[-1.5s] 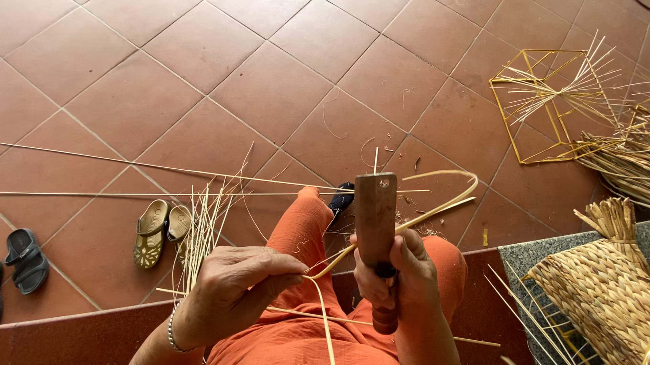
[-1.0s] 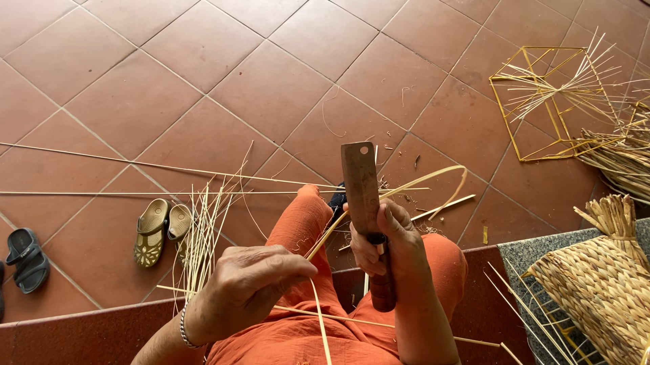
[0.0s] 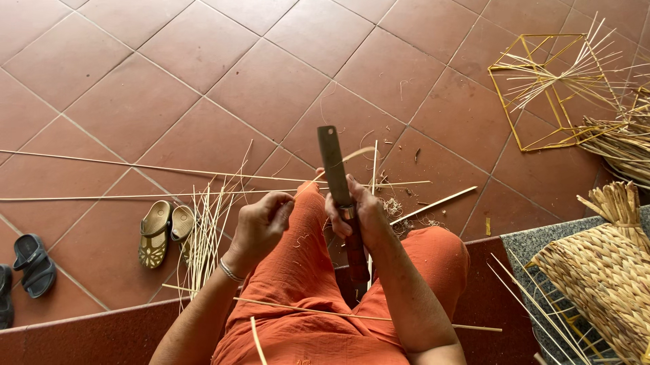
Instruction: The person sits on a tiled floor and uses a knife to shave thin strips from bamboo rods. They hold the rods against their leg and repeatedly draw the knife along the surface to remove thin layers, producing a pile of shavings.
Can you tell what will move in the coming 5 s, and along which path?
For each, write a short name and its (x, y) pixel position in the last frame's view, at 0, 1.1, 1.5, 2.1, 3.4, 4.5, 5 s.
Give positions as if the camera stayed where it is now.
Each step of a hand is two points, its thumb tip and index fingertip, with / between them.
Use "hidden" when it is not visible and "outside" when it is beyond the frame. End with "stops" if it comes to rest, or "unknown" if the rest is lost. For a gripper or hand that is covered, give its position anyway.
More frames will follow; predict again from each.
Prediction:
wooden-handled knife: (344, 206) (319, 226) (326, 215) (342, 200) (321, 221) (312, 221) (338, 204)
long thin bamboo strip: (343, 160) (323, 167) (333, 169) (342, 166) (373, 141) (351, 158) (286, 220)
left hand: (291, 205)/(293, 204) (288, 214)/(289, 211) (269, 231)/(271, 230) (262, 239)/(259, 223) (282, 237)/(285, 235) (290, 227)/(291, 222) (272, 238)/(276, 235)
right hand: (354, 175)/(323, 172) (310, 209)/(296, 199) (319, 198)/(306, 188) (338, 184)/(332, 175) (312, 209)/(308, 209) (307, 215)/(298, 207) (331, 192)/(322, 191)

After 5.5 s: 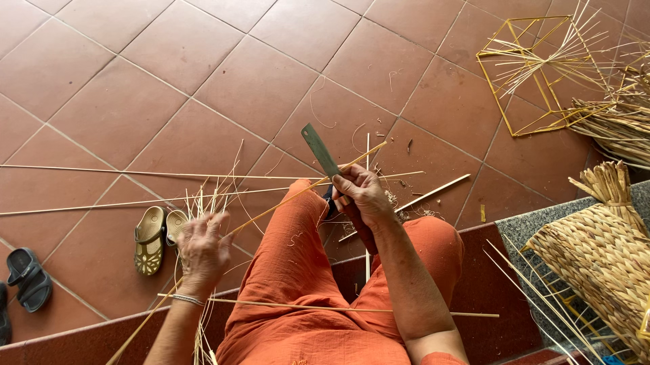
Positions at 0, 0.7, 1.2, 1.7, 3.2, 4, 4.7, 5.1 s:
wooden-handled knife: (341, 190) (338, 188) (351, 186) (319, 216) (345, 193) (375, 178) (362, 186) (324, 210)
long thin bamboo strip: (242, 227) (181, 241) (245, 183) (363, 138) (278, 197) (222, 218) (231, 199) (284, 189)
left hand: (233, 227)/(223, 216) (244, 205)/(258, 198) (252, 185)/(252, 175) (278, 207)/(282, 200) (251, 216)/(253, 214) (198, 233)/(203, 226) (235, 201)/(240, 198) (270, 204)/(274, 200)
right hand: (336, 176)/(332, 175) (336, 171)/(325, 170) (348, 172)/(337, 162) (310, 198)/(301, 185) (341, 171)/(338, 164) (374, 156)/(370, 149) (363, 170)/(350, 147) (318, 190)/(305, 169)

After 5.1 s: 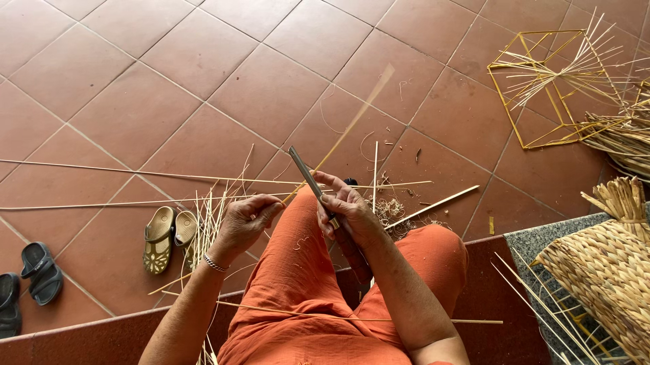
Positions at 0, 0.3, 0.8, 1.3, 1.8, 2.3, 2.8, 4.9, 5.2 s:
wooden-handled knife: (331, 216) (324, 220) (322, 220) (324, 219) (327, 216) (323, 219) (314, 240) (371, 196) (367, 197)
long thin bamboo strip: (292, 194) (298, 188) (304, 181) (291, 185) (291, 199) (292, 189) (279, 177) hidden hidden
left hand: (278, 208)/(282, 204) (284, 206)/(285, 200) (281, 201)/(285, 198) (279, 203)/(280, 199) (286, 207)/(288, 203) (284, 203)/(289, 200) (268, 191)/(276, 192) outside (259, 314)/(279, 294)
right hand: (326, 195)/(314, 175) (317, 201)/(305, 184) (315, 204)/(304, 185) (317, 202)/(314, 178) (319, 197)/(310, 175) (316, 202)/(305, 181) (310, 235)/(292, 220) (368, 174)/(363, 161) (364, 175)/(358, 161)

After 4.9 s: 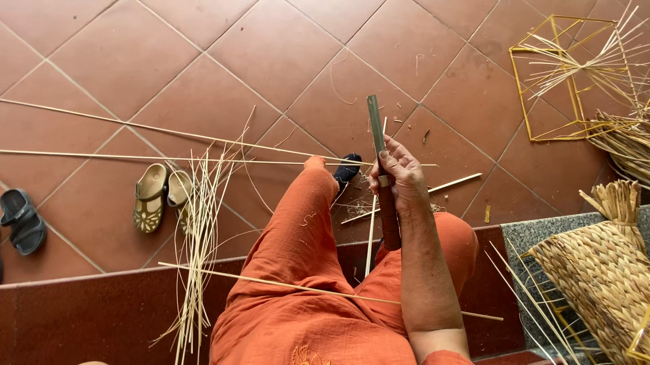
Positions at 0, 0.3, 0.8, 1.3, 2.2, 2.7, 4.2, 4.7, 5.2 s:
wooden-handled knife: (383, 174) (379, 175) (361, 189) (327, 209) (346, 191) (352, 187) (380, 170) (342, 186) (355, 181)
long thin bamboo strip: hidden (352, 294) (297, 171) (331, 167) (377, 141) (367, 145) (306, 158) (289, 175) (257, 186)
left hand: outside (269, 293)/(291, 273) (286, 182)/(299, 184) (292, 203)/(300, 196) (242, 204)/(245, 187) unknown
right hand: (383, 151)/(378, 136) (380, 151)/(374, 136) (358, 168)/(345, 148) (318, 192)/(309, 178) (344, 172)/(340, 165) (349, 166)/(346, 160) (383, 149)/(381, 142) (339, 164)/(339, 159) (352, 159)/(351, 154)

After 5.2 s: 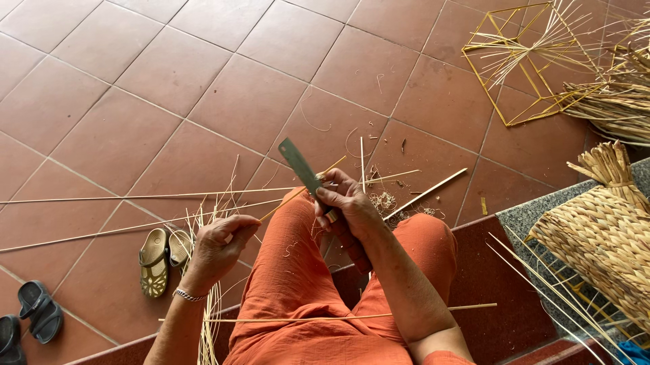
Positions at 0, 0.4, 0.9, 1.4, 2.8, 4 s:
wooden-handled knife: (327, 207) (339, 194) (358, 181) (318, 216) (318, 214) (306, 228)
long thin bamboo strip: (239, 232) (226, 234) (128, 165) (260, 183) (297, 191) (276, 216)
left hand: (255, 229)/(257, 222) (245, 227)/(245, 221) (141, 177)/(135, 175) (233, 195)/(237, 191) (261, 225)/(261, 226) (270, 234)/(270, 226)
right hand: (320, 188)/(319, 184) (336, 174)/(335, 168) (358, 156)/(350, 148) (309, 198)/(294, 179) (310, 195)/(305, 191) (298, 210)/(294, 202)

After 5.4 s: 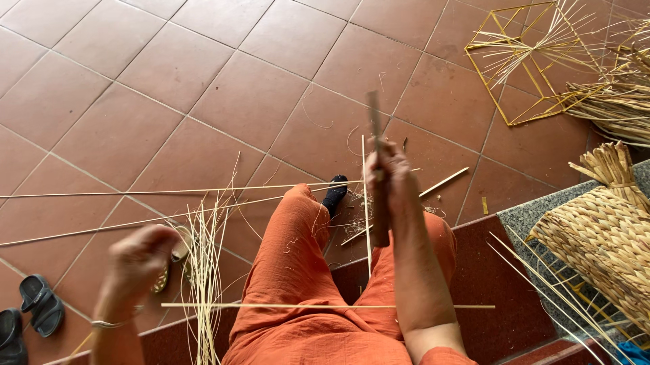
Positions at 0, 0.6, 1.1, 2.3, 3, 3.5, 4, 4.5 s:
wooden-handled knife: (378, 170) (409, 167) (403, 169) (355, 174) (322, 242) (355, 216) (362, 210) (331, 227)
long thin bamboo strip: (152, 262) (120, 277) hidden hidden hidden hidden hidden hidden
short straight bamboo strip: (328, 306) (328, 306) (328, 306) (263, 283) (318, 204) (294, 221) (253, 236) (214, 245)
left hand: (176, 240)/(177, 236) (151, 247)/(149, 243) (177, 269)/(167, 267) (298, 267)/(301, 266) (290, 228)/(292, 228) (258, 247)/(261, 247) (235, 247)/(239, 243) (287, 211)/(282, 210)
right hand: (379, 149)/(371, 146) (414, 140)/(408, 137) (406, 141)/(398, 140) (353, 166)/(351, 137) (310, 228)/(306, 214) (350, 200)/(349, 192) (356, 195)/(357, 187) (320, 204)/(315, 193)

